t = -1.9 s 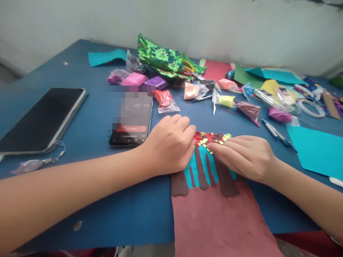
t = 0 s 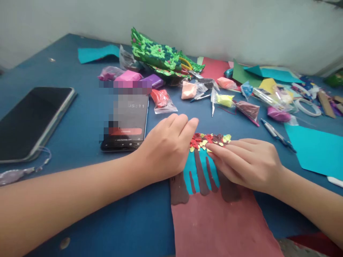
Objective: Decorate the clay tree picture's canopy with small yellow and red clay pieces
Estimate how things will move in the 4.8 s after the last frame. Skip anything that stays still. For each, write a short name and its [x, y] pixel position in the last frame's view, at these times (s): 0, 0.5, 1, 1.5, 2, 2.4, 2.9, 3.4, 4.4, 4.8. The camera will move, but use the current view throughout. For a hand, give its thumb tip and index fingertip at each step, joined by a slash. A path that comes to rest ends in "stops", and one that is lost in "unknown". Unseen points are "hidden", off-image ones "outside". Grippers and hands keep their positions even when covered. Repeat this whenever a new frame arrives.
small yellow clay petal: hidden hidden hidden hidden hidden hidden [226, 177] [229, 184] [234, 198] [245, 204]
left hand: [189, 137]/[197, 124] [235, 246]/[280, 201] [225, 203]/[229, 213] [213, 184]/[224, 193] [218, 205]/[250, 174] [214, 192]/[250, 174] [219, 188]/[238, 182] [216, 186]/[235, 186] [210, 189]/[224, 192] [223, 198]/[230, 196]
right hand: [215, 153]/[212, 148] [227, 207]/[219, 215] [251, 194]/[239, 184] [248, 186]/[230, 173] [251, 222]/[221, 195] [270, 218]/[230, 193] [263, 211]/[232, 193] [230, 192]/[257, 219] [234, 200]/[259, 211] [245, 221]/[249, 189]

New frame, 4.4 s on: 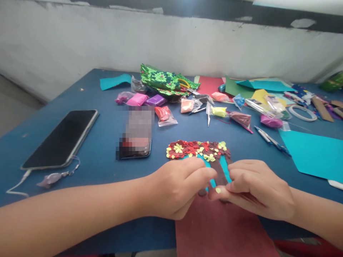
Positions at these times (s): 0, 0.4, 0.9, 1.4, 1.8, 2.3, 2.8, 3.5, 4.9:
small yellow clay petal: [218, 190] [222, 191] [218, 186] [213, 171] [212, 170] [211, 169] [209, 168] [208, 167] [194, 153]
left hand: [199, 183]/[212, 186] [208, 188]/[216, 189] [210, 188]/[216, 190] [205, 174]/[211, 173] [205, 171]/[211, 173] [200, 169]/[213, 169] [203, 170]/[210, 168] [200, 166]/[207, 167] [183, 152]/[185, 154]
right hand: [217, 191]/[237, 199] [219, 200]/[227, 181] [213, 193]/[223, 178] [227, 180]/[216, 173] [230, 186]/[213, 171] [228, 180]/[215, 169] [220, 168]/[214, 170] [217, 172]/[212, 171] [203, 158]/[199, 159]

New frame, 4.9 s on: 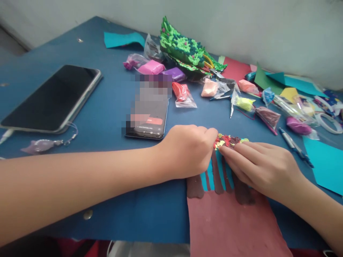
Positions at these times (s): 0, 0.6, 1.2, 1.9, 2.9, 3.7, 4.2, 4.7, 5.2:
left hand: [207, 142]/[205, 145] [205, 144]/[204, 148] [205, 144]/[203, 148] outside/[229, 217] [252, 210]/[265, 217] [240, 198]/[258, 201] [268, 207]/[258, 200] [251, 188]/[258, 188] [240, 174]/[243, 176]
right hand: [232, 153]/[224, 153] [230, 157]/[220, 151] [233, 156]/[221, 150] [266, 221]/[248, 197] [313, 226]/[275, 200] [268, 209]/[295, 237] [268, 205]/[277, 215] [273, 216]/[265, 189] [259, 186]/[254, 177]

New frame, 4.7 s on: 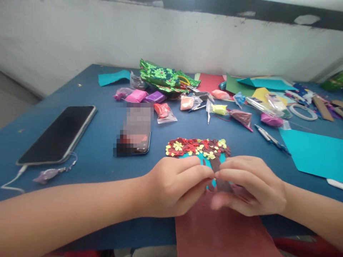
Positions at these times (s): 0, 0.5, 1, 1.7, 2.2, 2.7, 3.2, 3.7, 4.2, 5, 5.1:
left hand: [206, 180]/[214, 179] [202, 170]/[206, 172] [194, 162]/[202, 160] [185, 151]/[187, 153] [186, 151]/[188, 154] [187, 152]/[187, 156] [188, 152]/[187, 156] [188, 152]/[187, 156] [187, 153]/[187, 157] [188, 152]/[190, 154] [188, 152]/[190, 153]
right hand: [217, 198]/[215, 178] [219, 178]/[212, 171] [214, 161]/[210, 157] [202, 153]/[201, 152] [204, 153]/[203, 153] [204, 153]/[205, 156] [210, 157]/[201, 155] [209, 158]/[200, 155] [210, 157]/[203, 156] [210, 158]/[205, 157] [211, 158]/[207, 158]

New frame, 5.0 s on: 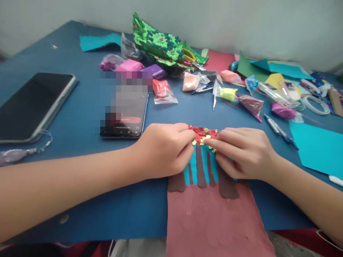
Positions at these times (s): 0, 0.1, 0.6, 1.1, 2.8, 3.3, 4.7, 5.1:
small yellow clay petal: hidden hidden hidden hidden [219, 222] hidden [232, 194] [229, 189]
left hand: [189, 140]/[191, 142] [189, 140]/[191, 141] [205, 174]/[222, 166] unknown
right hand: [216, 149]/[209, 147] [217, 149]/[211, 148] [254, 173]/[238, 167] [225, 228]/[224, 229] [302, 184]/[282, 202] [249, 119]/[263, 132] [233, 190]/[245, 188] [229, 188]/[238, 178]

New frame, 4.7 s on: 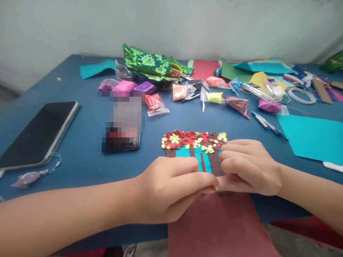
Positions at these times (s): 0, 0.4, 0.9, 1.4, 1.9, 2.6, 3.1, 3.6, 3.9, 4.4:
small yellow clay petal: [216, 188] [215, 184] [216, 186] [215, 185] [202, 159] [201, 157] [206, 138] stops
left hand: [207, 188]/[215, 187] [203, 182]/[211, 189] [207, 186]/[214, 187] [206, 182]/[211, 190] [198, 160]/[202, 166] [191, 153]/[202, 161] [186, 148]/[194, 155] stops
right hand: [215, 184]/[230, 182] [213, 183]/[225, 174] [213, 185]/[224, 172] [211, 189]/[224, 173] [216, 168]/[206, 165] [213, 163]/[205, 159] [210, 138]/[208, 138] [212, 140]/[208, 141] [220, 139]/[207, 140] [224, 141]/[209, 143]

